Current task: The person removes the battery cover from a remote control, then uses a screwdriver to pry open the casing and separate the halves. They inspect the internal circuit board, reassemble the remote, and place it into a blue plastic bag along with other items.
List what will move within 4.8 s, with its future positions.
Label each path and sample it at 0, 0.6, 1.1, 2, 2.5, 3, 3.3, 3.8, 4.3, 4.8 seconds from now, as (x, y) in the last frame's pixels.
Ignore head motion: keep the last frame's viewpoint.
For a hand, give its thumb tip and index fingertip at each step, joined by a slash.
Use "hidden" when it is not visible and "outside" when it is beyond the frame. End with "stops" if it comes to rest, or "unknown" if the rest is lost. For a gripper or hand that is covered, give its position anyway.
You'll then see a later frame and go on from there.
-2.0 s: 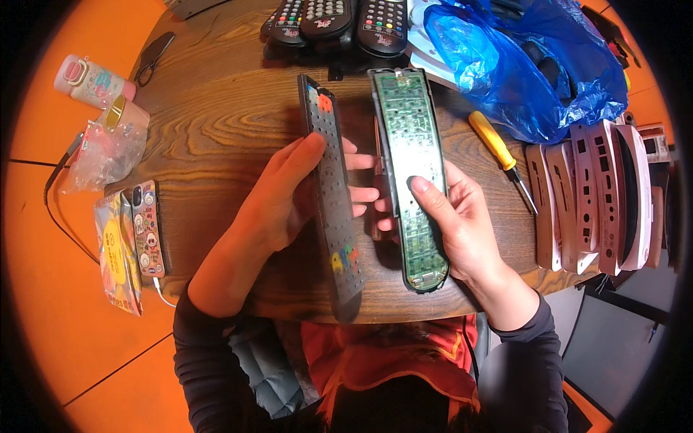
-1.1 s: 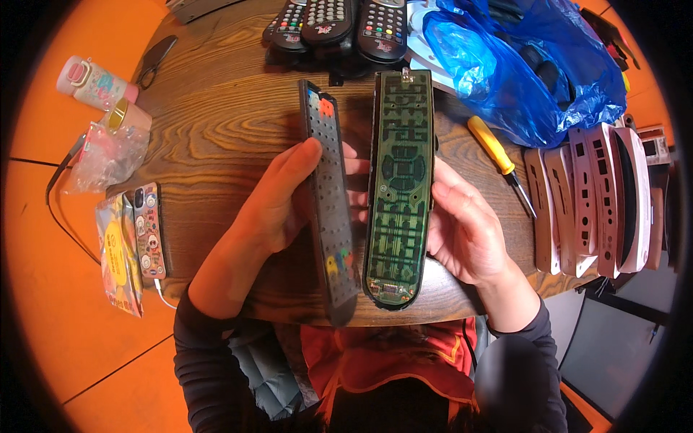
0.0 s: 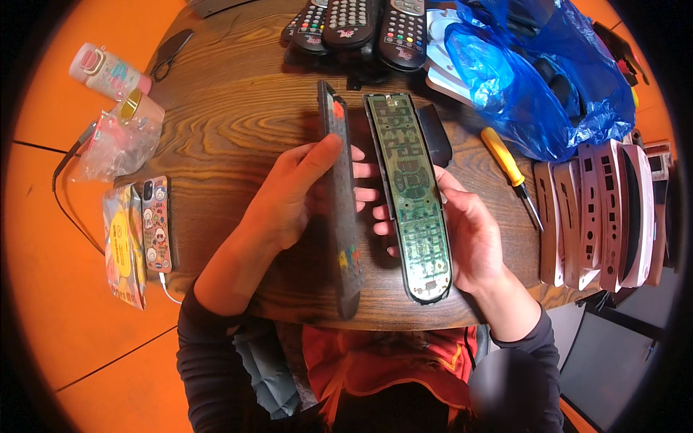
remote back casing with green circuit board: (409, 195) (415, 192) (389, 200) (379, 207) (369, 215) (326, 152) (341, 146) (393, 138) (384, 151) (397, 185)
remote front casing with buttons: (341, 199) (342, 201) (335, 200) (345, 207) (358, 214) (320, 163) (337, 156) (390, 149) (382, 160) (393, 191)
left hand: (326, 134)/(357, 155) (331, 136)/(360, 163) (324, 127)/(351, 158) (353, 154)/(358, 163) (377, 199)/(372, 179) (308, 144)/(316, 109) (327, 161)/(333, 96) (336, 140)/(318, 86) (344, 148)/(338, 112) (379, 185)/(371, 144)
right hand: (441, 185)/(405, 165) (446, 184)/(411, 159) (418, 207)/(389, 166) (394, 227)/(383, 179) (366, 267)/(370, 199) (446, 196)/(432, 142) (454, 186)/(440, 148) (485, 173)/(492, 126) (473, 185)/(499, 130) (419, 231)/(408, 192)

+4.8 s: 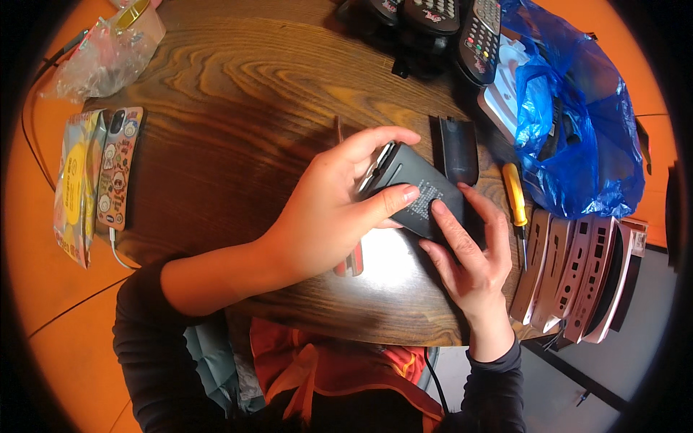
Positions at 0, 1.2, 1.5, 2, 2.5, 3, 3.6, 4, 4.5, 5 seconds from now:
remote back casing with green circuit board: (422, 195) (447, 239) (449, 251) (445, 246) (470, 216) (451, 226) (484, 202) (503, 216) (420, 377) (427, 404)
remote front casing with buttons: (416, 200) (450, 229) (448, 242) (444, 237) (475, 205) (455, 217) (488, 191) (476, 272) (453, 351) (430, 400)
left hand: (412, 192)/(409, 142) (415, 242)/(428, 194) (411, 256)/(420, 222) (398, 240)/(398, 211) (370, 189)/(351, 133) (371, 216)/(360, 176) (342, 177)/(320, 123) (369, 183)/(373, 162) (428, 388)/(440, 350) (412, 417)/(421, 408)
right hand: (422, 245)/(432, 205) (461, 255)/(498, 214) (434, 261)/(462, 236) (437, 262)/(459, 234) (497, 250)/(514, 219) (481, 262)/(502, 230) (537, 249)/(553, 205) (577, 236)/(574, 209) (471, 398)/(493, 352) (434, 402)/(454, 390)

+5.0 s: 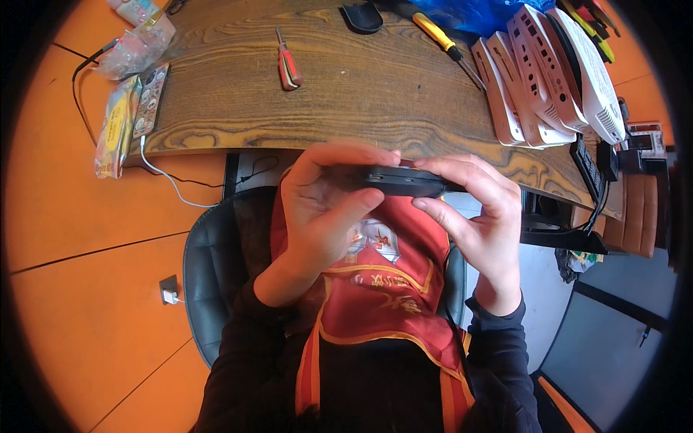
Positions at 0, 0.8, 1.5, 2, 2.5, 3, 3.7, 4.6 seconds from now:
remote back casing with green circuit board: (392, 184) (385, 182) (400, 195) (400, 192) (412, 201) (428, 210) (423, 225) (366, 101)
remote front casing with buttons: (392, 173) (386, 170) (400, 183) (400, 182) (414, 189) (429, 203) (424, 216) hidden
left hand: (378, 205)/(365, 156) (274, 172)/(287, 141) (373, 200)/(371, 178) (370, 199)/(368, 184) (345, 206)/(347, 189) (402, 227)/(405, 196) (398, 242)/(384, 218) (243, 42)/(279, 29)
right hand: (417, 208)/(426, 168) (456, 218)/(465, 181) (434, 211)/(445, 179) (431, 210)/(444, 167) (463, 226)/(476, 190) (441, 225)/(448, 187) (431, 252)/(437, 209) (423, 161)/(378, 125)

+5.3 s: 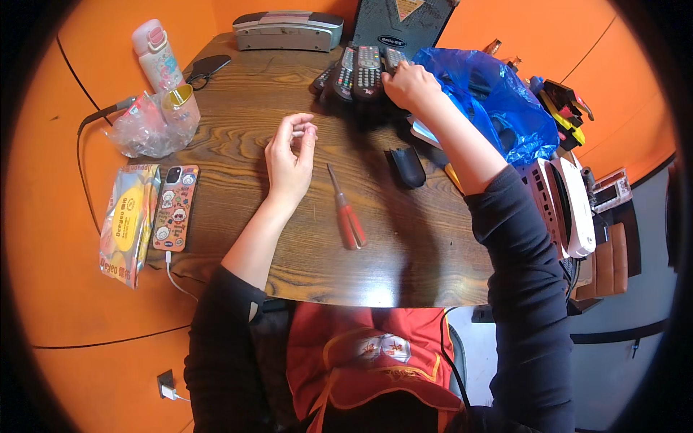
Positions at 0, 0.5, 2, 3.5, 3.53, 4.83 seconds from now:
remote back casing with green circuit board: (398, 69) (399, 73) (313, 139) (316, 143) stops
black battery cover: (406, 167) (406, 167) (364, 169) (360, 178) (360, 178) (338, 195)
left hand: (312, 128)/(310, 119) (311, 129)/(311, 124) (336, 147)/(341, 122) (356, 168)/(350, 132) (355, 168)/(350, 131) (292, 137)/(335, 137)
right hand: (382, 77)/(401, 73) (388, 98)/(386, 75) (393, 175)/(376, 155) (366, 206)/(369, 165) (364, 209)/(371, 163) (348, 236)/(350, 187)

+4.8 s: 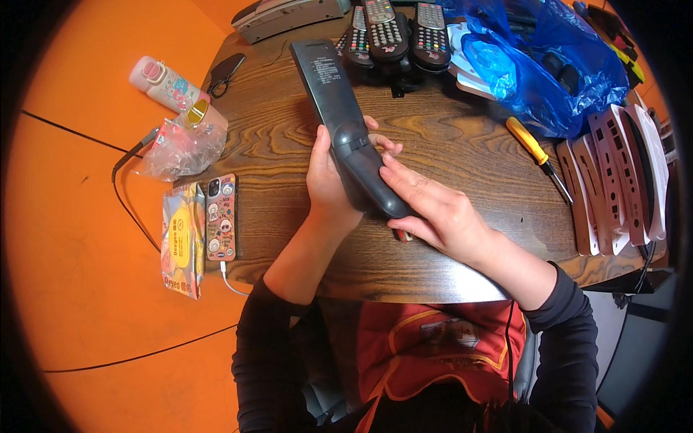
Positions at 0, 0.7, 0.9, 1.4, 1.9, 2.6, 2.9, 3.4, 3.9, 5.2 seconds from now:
remote back casing with green circuit board: (344, 130) (334, 144) (338, 144) (342, 146) (330, 151) (365, 148) (367, 150) (353, 142) (332, 131) (367, 152)
black battery cover: (377, 182) (371, 186) (371, 189) (368, 197) (357, 201) (411, 156) (413, 156) (405, 155) (363, 157) (411, 187)
left hand: (314, 125)/(364, 112) (299, 126)/(346, 104) (302, 127)/(352, 107) (303, 128)/(360, 102) (288, 141)/(347, 111) (327, 126)/(357, 122) (336, 130)/(364, 121) (342, 133)/(347, 104) (313, 110)/(339, 93) (317, 129)/(371, 120)
right hand: (395, 228)/(388, 172) (393, 232)/(387, 194) (392, 234)/(388, 198) (388, 244)/(376, 211) (383, 254)/(369, 213) (423, 175)/(423, 147) (426, 177)/(427, 149) (421, 179)/(418, 124) (452, 139)/(436, 105) (433, 231)/(413, 186)

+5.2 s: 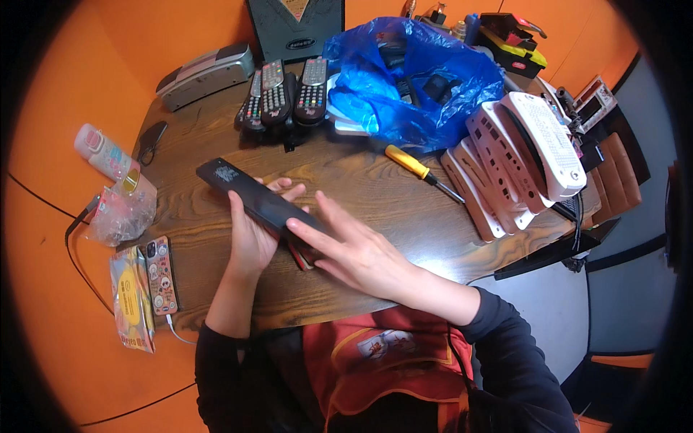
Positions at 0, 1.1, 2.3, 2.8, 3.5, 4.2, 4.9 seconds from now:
black remote control with colored buttons: (312, 90) (312, 90) (306, 101) (300, 175) (302, 185) (300, 188) (296, 182)
left hand: (224, 190)/(265, 176) (289, 181)/(284, 162) (280, 187)/(263, 166) (282, 189)/(275, 171) (291, 198)/(278, 178) (282, 197)/(273, 187) (278, 194)/(271, 179)
right hand: (329, 256)/(297, 223) (421, 82)/(418, 81) (360, 125)/(344, 87) (326, 179)/(326, 159) (324, 191)/(325, 174) (328, 193)/(332, 171) (331, 192)/(328, 169)

